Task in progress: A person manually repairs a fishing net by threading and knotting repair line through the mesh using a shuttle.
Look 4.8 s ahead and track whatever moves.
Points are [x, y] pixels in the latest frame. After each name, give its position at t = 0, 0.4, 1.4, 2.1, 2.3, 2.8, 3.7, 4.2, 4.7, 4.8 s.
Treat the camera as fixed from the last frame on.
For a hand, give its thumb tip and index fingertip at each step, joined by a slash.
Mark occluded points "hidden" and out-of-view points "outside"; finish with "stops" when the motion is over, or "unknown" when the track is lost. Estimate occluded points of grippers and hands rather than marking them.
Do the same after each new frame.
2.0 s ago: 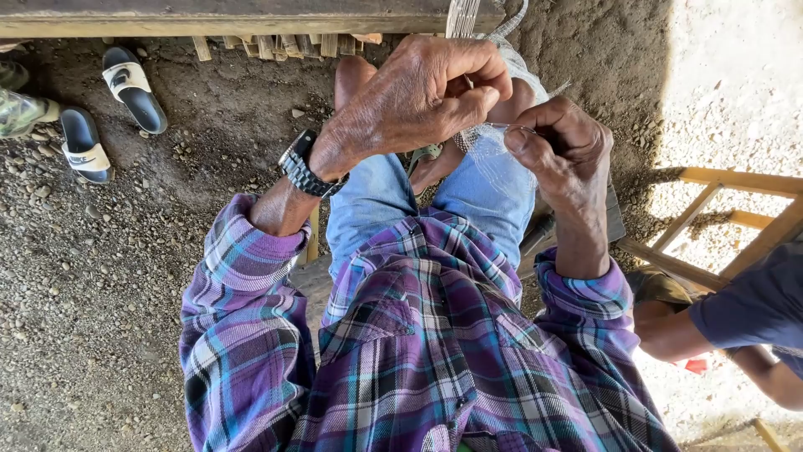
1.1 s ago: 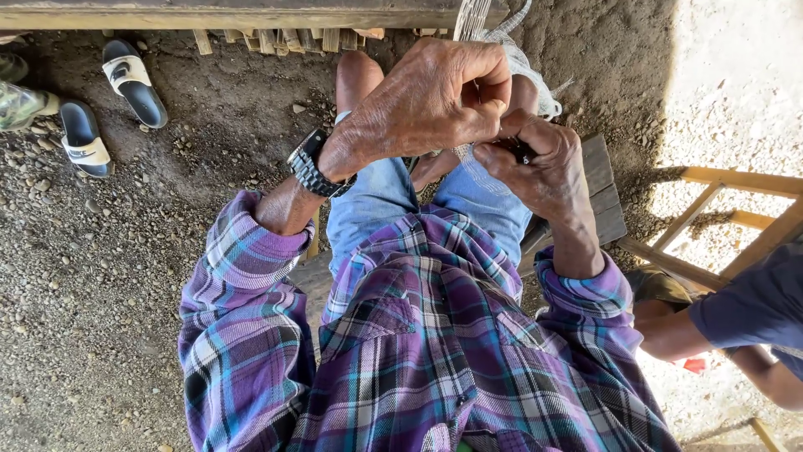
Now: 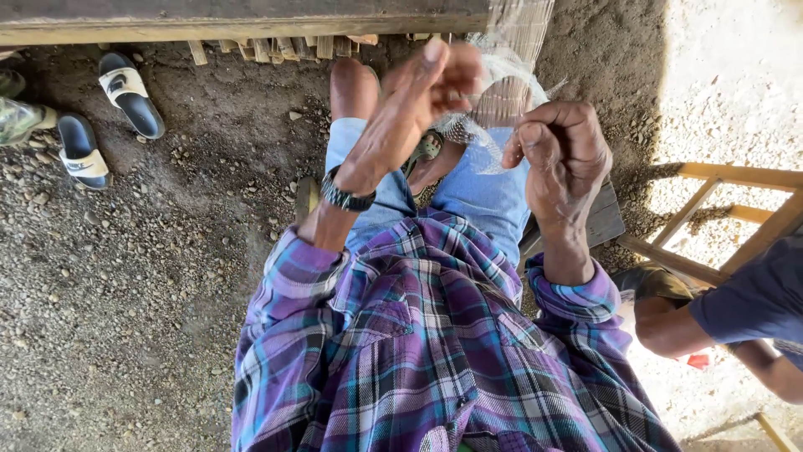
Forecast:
white mesh fishing net: [497, 94] [498, 94] [479, 79] [476, 82] [474, 82] [460, 88] [500, 88] [511, 107] [504, 111] [501, 111]
left hand: [434, 66]/[476, 60] [498, 68]/[523, 66] [492, 100]/[513, 97] [491, 122]/[506, 113] [489, 122]/[501, 117] [468, 115]/[475, 122] [485, 177]/[549, 126] [529, 118]/[544, 112] [522, 86]/[525, 95] [541, 60]/[531, 75]
right hand: [530, 132]/[524, 123] [550, 121]/[548, 122] [476, 147]/[495, 133] [508, 134]/[513, 130] [514, 124]/[512, 128] [501, 136]/[492, 125] [513, 146]/[526, 156] [567, 120]/[561, 125] [557, 76]/[562, 75] [542, 68]/[558, 66]

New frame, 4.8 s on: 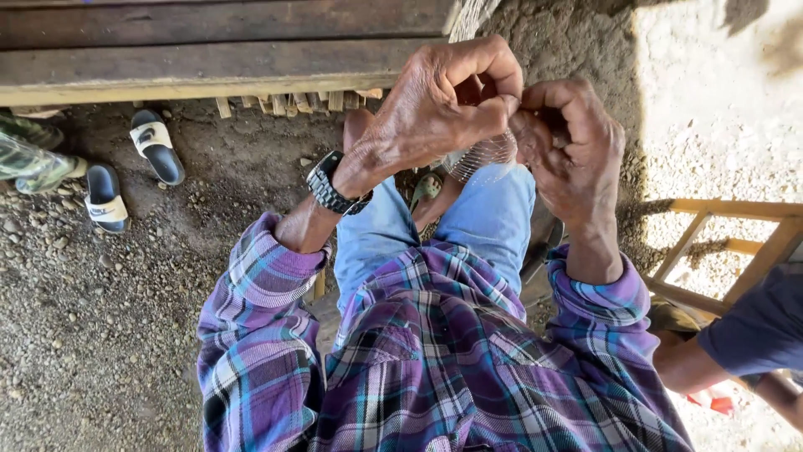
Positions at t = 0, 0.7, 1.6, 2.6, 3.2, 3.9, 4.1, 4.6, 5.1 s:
white mesh fishing net: [484, 141] [486, 96] [523, 43] [520, 63] [501, 80] [510, 82] [512, 79] [521, 77] [518, 82]
left hand: [510, 99]/[503, 110] [534, 40]/[526, 46] outside/[545, 3] [561, 0]/[539, 19] [545, 2]/[539, 14] [561, 29]/[561, 33] [562, 23]/[559, 31] [527, 14]/[539, 35] [534, 23]/[541, 30]
right hand: [516, 108]/[528, 106] [556, 37]/[554, 41] outside/[596, 10] [612, 6]/[596, 19] [535, 69]/[545, 62] [583, 34]/[574, 42] [575, 28]/[571, 37] [612, 32]/[602, 42] [572, 52]/[562, 47]

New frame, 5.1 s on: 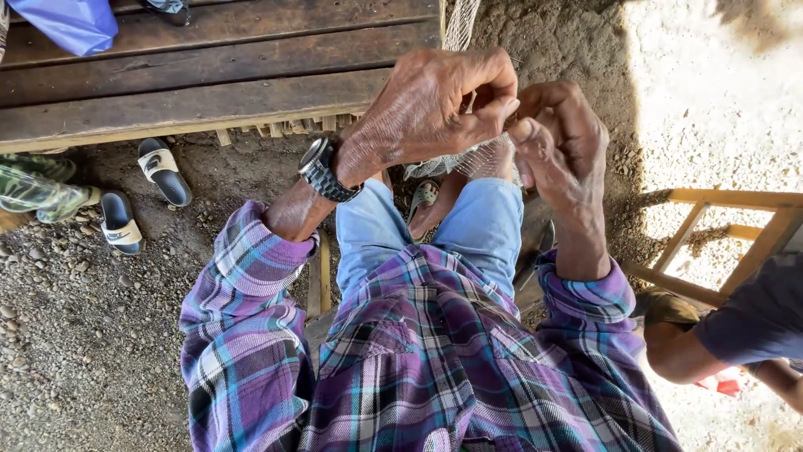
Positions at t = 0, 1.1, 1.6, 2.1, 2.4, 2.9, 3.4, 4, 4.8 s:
left hand: [483, 107]/[487, 118] [500, 85]/[500, 90] [503, 105]/[497, 119] [496, 110]/[494, 116] [498, 111]/[490, 116] [506, 122]/[505, 125] [483, 85]/[496, 99] [499, 109]/[492, 123] [511, 121]/[504, 129]
right hand: [520, 125]/[515, 115] [539, 118]/[530, 123] [560, 121]/[548, 120] [539, 131]/[533, 128] [518, 127]/[517, 116] [527, 114]/[529, 119] [555, 127]/[544, 126] [546, 126]/[537, 127] [530, 122]/[525, 123]

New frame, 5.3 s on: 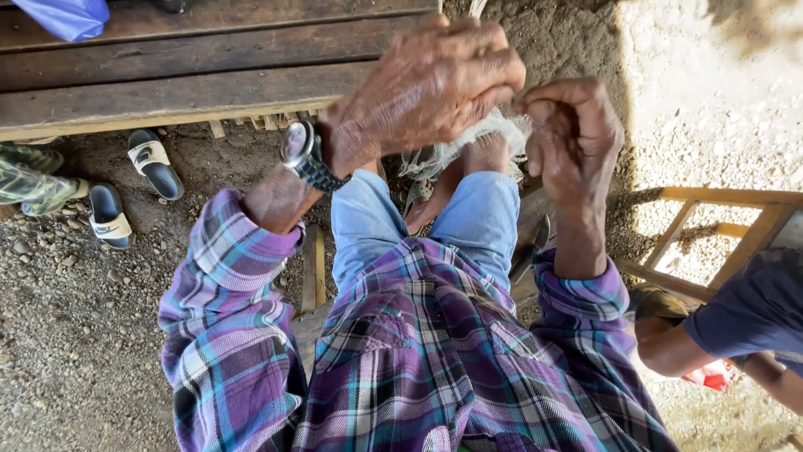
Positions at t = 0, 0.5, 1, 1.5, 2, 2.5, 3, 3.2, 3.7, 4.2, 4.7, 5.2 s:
white mesh fishing net: [474, 138] [480, 140] [478, 149] [477, 150] [478, 144] [478, 131] [485, 117] [483, 113] [487, 105] [488, 98] [493, 87] [479, 98]
left hand: [511, 86]/[514, 83] [500, 69]/[506, 88] [531, 93]/[515, 97] [520, 103]/[519, 106] [525, 98]/[522, 97] [509, 36]/[513, 54] [524, 39]/[525, 49] [532, 33]/[526, 39] [540, 34]/[533, 46] [548, 10]/[547, 15] outside/[518, 9] [538, 1]/[530, 7]
right hand: [549, 100]/[539, 103] [568, 97]/[560, 105] [540, 112]/[541, 112] [548, 97]/[543, 101] [550, 91]/[542, 96] [576, 84]/[565, 84] [575, 59]/[563, 62] [550, 54]/[552, 54] [567, 46]/[562, 44] [585, 51]/[571, 43] [588, 27]/[585, 35] [502, 72]/[513, 63]

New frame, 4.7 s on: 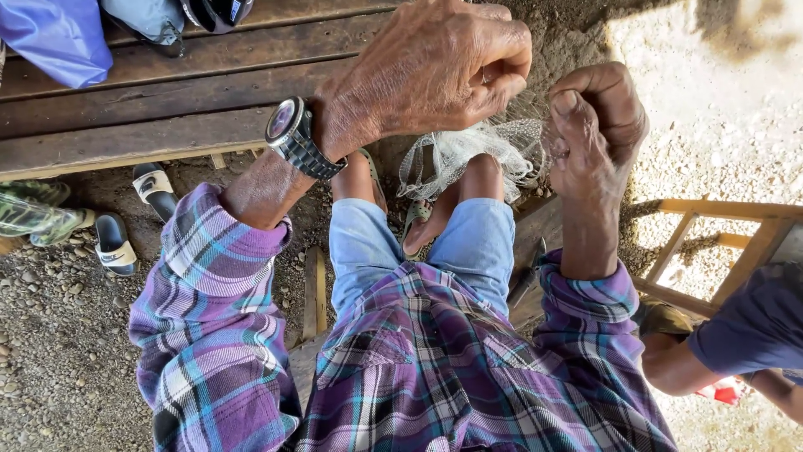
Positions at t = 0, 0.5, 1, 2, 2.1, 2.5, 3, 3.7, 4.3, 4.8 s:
left hand: [495, 65]/[489, 83] [508, 75]/[500, 83] [508, 81]/[483, 96] [496, 53]/[504, 63] [492, 55]/[500, 66] [525, 70]/[511, 81] [518, 79]/[511, 82] [525, 81]/[517, 88] [514, 46]/[506, 57] [516, 27]/[534, 46]
right hand: [560, 93]/[558, 98] [484, 124]/[494, 115] [525, 97]/[526, 100] [554, 103]/[549, 105] [561, 99]/[554, 105] [571, 95]/[567, 97] [545, 106]/[538, 96] [546, 92]/[534, 94] [560, 86]/[550, 96] [562, 89]/[553, 93]

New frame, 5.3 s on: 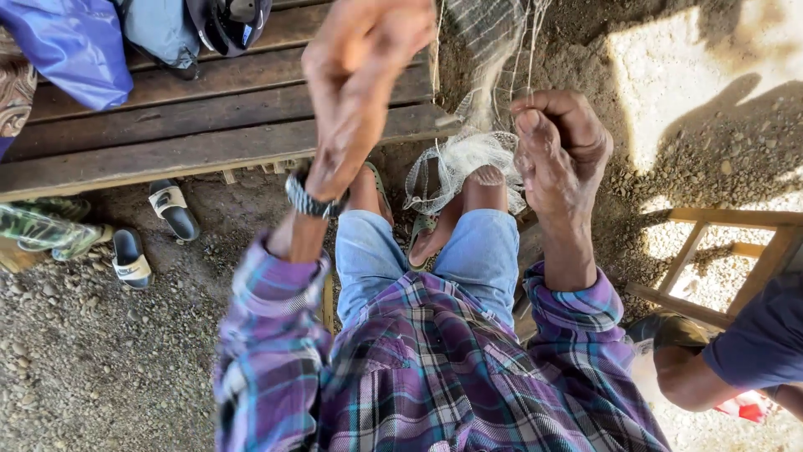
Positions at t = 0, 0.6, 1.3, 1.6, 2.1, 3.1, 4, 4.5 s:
white mesh fishing net: [474, 141] [457, 143] [397, 143] [373, 161] [376, 185] [409, 228] [352, 252] [339, 222]
right hand: [528, 121]/[520, 114] [483, 143]/[480, 135] [436, 173]/[437, 171] [411, 197]/[412, 187] [394, 227]/[400, 229] [428, 246]/[432, 243] [402, 153]/[394, 132] [545, 150]/[534, 149]

